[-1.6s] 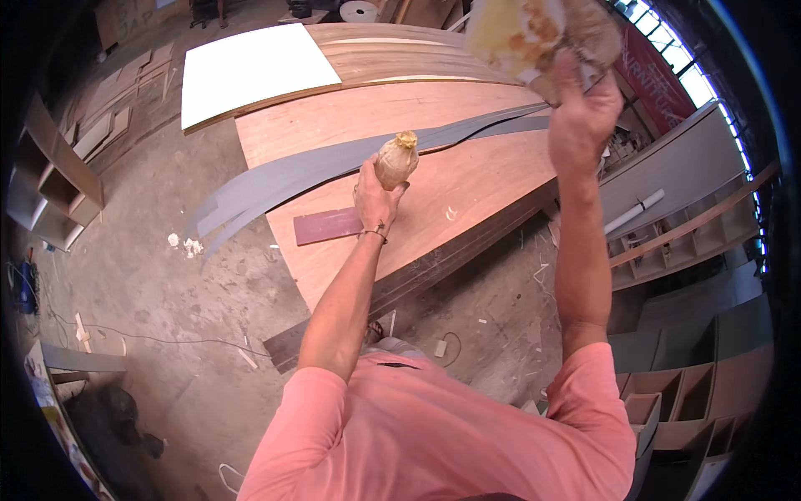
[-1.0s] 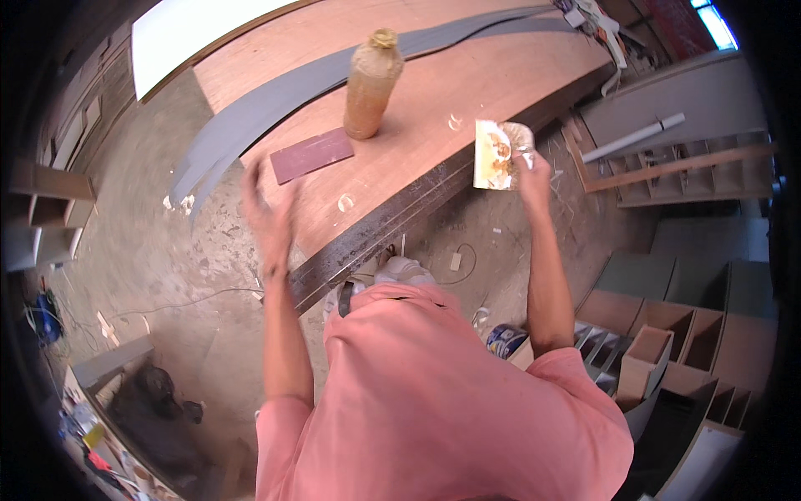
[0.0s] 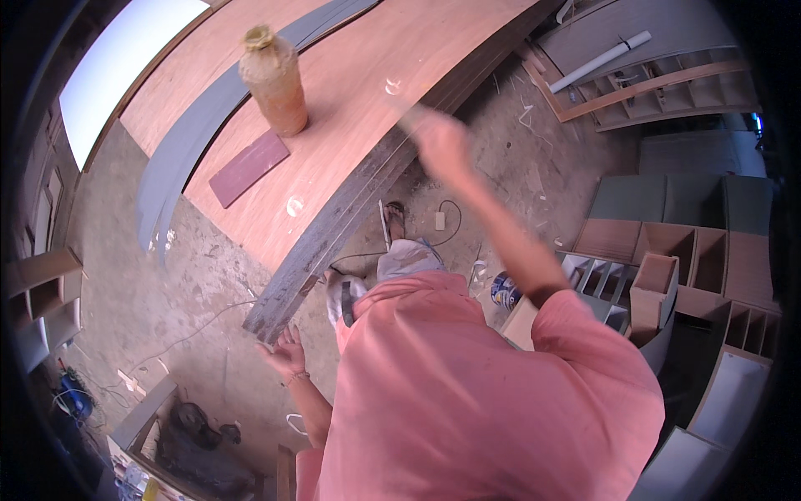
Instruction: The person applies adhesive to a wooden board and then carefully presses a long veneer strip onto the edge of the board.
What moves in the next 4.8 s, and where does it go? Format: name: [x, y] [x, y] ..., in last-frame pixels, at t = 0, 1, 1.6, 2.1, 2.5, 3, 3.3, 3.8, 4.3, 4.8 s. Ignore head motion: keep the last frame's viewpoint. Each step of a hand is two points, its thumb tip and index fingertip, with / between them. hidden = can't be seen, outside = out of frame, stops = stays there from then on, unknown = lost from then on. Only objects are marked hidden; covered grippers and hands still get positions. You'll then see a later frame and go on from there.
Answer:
glue-stained flat spreader: [408, 116] [519, 32] [554, 12] [525, 23] outside [577, 7] [586, 2] outside stops
left hand: [256, 341]/[271, 325] [393, 150]/[394, 157] [379, 179]/[386, 184] [382, 180]/[381, 199] [416, 95]/[418, 97] [553, 23]/[547, 11] [556, 15]/[552, 4] [568, 8]/outside stops
right hand: [419, 132]/[414, 124] [523, 40]/[521, 38] [559, 16]/[557, 16] [535, 30]/[529, 25] [561, 3]/[559, 2] [581, 10]/[579, 11] [588, 5]/[587, 4] outside stops

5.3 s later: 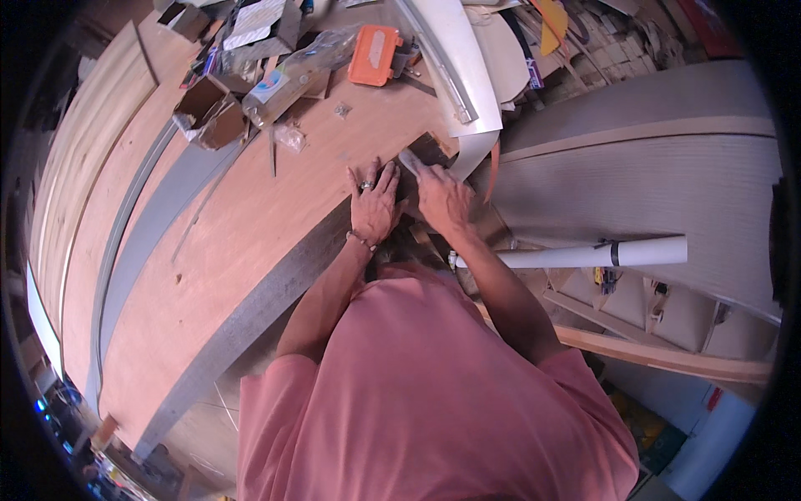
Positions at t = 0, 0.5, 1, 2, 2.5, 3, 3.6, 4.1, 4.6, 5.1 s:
glue-stained flat spreader: [412, 163] [401, 159] [409, 157] [249, 311] [288, 278] [262, 313] [438, 141] [269, 293] [219, 333] [207, 332]
left hand: [405, 201]/[396, 167] [396, 185]/[397, 160] [401, 207]/[390, 180] [228, 365]/[217, 355] [227, 365]/[215, 356] [224, 372]/[212, 359] [220, 372]/[211, 358] [225, 368]/[213, 357] [200, 409]/[184, 406] [171, 438]/[155, 437]
right hand: [425, 179]/[423, 169] [413, 176]/[408, 159] [416, 168]/[416, 157] [264, 326]/[253, 311] [296, 291]/[296, 273] [280, 327]/[281, 323] [438, 157]/[443, 151] [280, 308]/[275, 291] [227, 344]/[224, 329] [205, 342]/[213, 326]

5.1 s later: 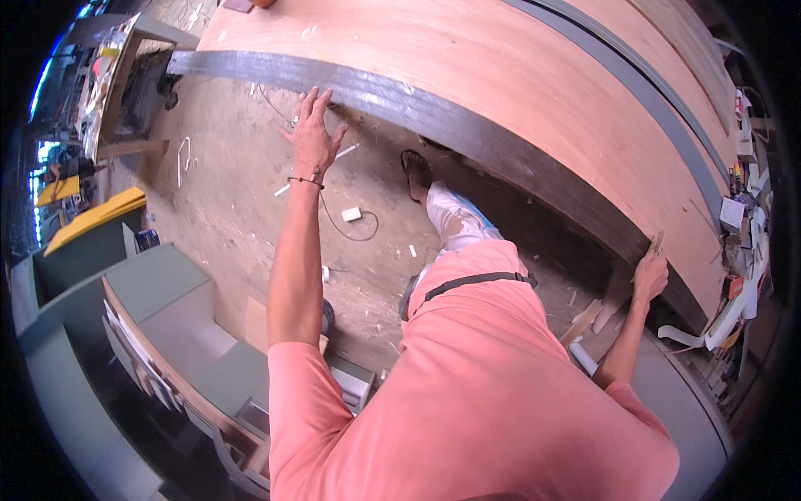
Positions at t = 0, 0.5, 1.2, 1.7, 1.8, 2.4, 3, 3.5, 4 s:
glue-stained flat spreader: [657, 244] [555, 162] [322, 81] [362, 93] [310, 79] [372, 91] [306, 76] [218, 74] [201, 76]
left hand: [342, 127]/[330, 91] [310, 110]/[325, 73] [309, 103]/[319, 91] [309, 102]/[318, 92] [310, 102]/[318, 93] [303, 104]/[313, 86] [170, 63]/[164, 58] [178, 69]/[185, 69] [185, 74]/[192, 72]
right hand: [652, 244]/[657, 247] [548, 172]/[559, 170] [315, 100]/[326, 84] [351, 110]/[363, 108] [310, 99]/[321, 96] [361, 102]/[379, 95] [296, 77]/[317, 76] [209, 86]/[220, 78] [191, 90]/[200, 83]

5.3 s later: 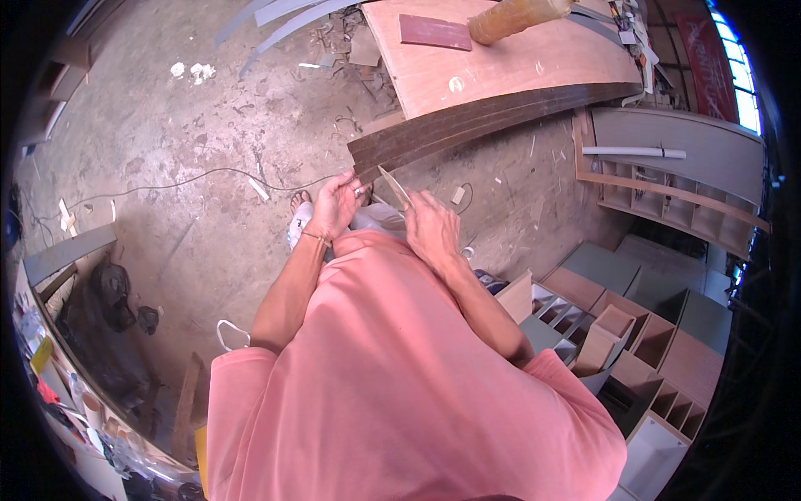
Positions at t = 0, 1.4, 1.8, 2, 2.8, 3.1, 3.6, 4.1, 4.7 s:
glue-stained flat spreader: [394, 187] [458, 128] [462, 128] [446, 134] [384, 147] [365, 147] [417, 121] [454, 130] [426, 158]
left hand: [346, 168]/[367, 165] [366, 179]/[355, 142] [367, 179]/[360, 144] [369, 177]/[366, 145] [373, 176]/[369, 141] [374, 176]/[373, 142] [363, 188]/[367, 147] [367, 171]/[370, 150] [368, 171]/[378, 159]
right hand: [410, 206]/[408, 192] [468, 150]/[466, 133] [471, 138]/[472, 126] [453, 143]/[454, 132] [396, 152]/[396, 144] [380, 154]/[381, 148] [434, 122]/[431, 116] [470, 151]/[468, 134] [436, 178]/[435, 163]

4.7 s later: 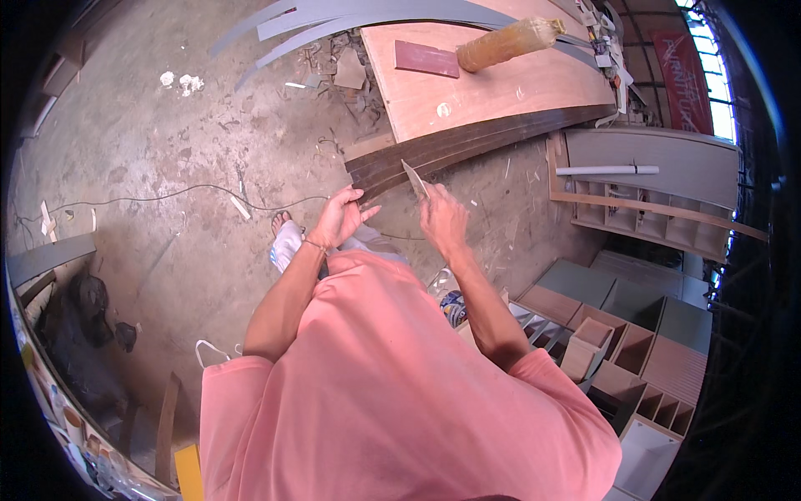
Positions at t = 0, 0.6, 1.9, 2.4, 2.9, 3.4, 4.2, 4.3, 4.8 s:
glue-stained flat spreader: [414, 179] [366, 196] [323, 179] [477, 229] [511, 315] [557, 269] [600, 202] [605, 197] [615, 180]
left hand: [358, 190]/[367, 180] [317, 172]/[372, 176] [283, 158]/[332, 165] [271, 173]/[279, 183] [490, 248]/[481, 243] [547, 276]/[544, 278] [597, 210]/[589, 215] [601, 202]/[595, 207] [615, 189]/[609, 192]
right hand: [423, 198]/[423, 184] [385, 218]/[378, 201] [320, 198]/[321, 184] [476, 242]/[479, 236] [514, 324]/[513, 323] [561, 284]/[557, 285] [603, 215]/[596, 209] [607, 207]/[602, 202] [616, 187]/[613, 184]

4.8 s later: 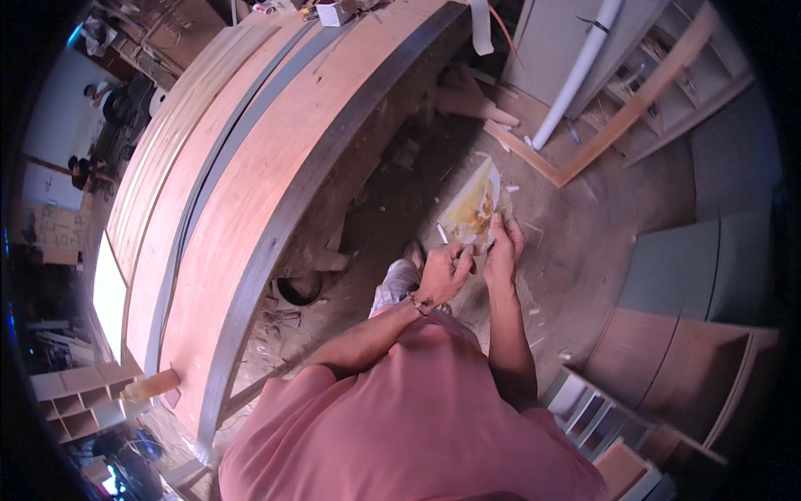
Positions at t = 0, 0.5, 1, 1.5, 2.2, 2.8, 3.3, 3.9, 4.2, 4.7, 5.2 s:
glue-stained flat spreader: [476, 207] [494, 134] [457, 73] [446, 2] [353, 84] [247, 238] [148, 309] [125, 371] [154, 369] [150, 383] [143, 395]
left hand: [472, 248]/[470, 262] [479, 129]/[482, 143] [460, 62]/[465, 77] [417, 109]/[415, 114] [488, 243]/[495, 246] [451, 293]/[460, 289] [457, 349]/[460, 341] [346, 419]/[355, 416] [320, 423]/[328, 423] [297, 416]/[301, 413] [300, 389]/[300, 375]
right hand: [496, 215]/[493, 207] [575, 130]/[553, 123] [466, 43]/[458, 48] outside [355, 45]/[347, 56] [214, 218]/[214, 240] [135, 337]/[132, 336] [120, 391]/[115, 398] [146, 382]/[138, 395] [143, 399]/[137, 398] [313, 330]/[317, 326]

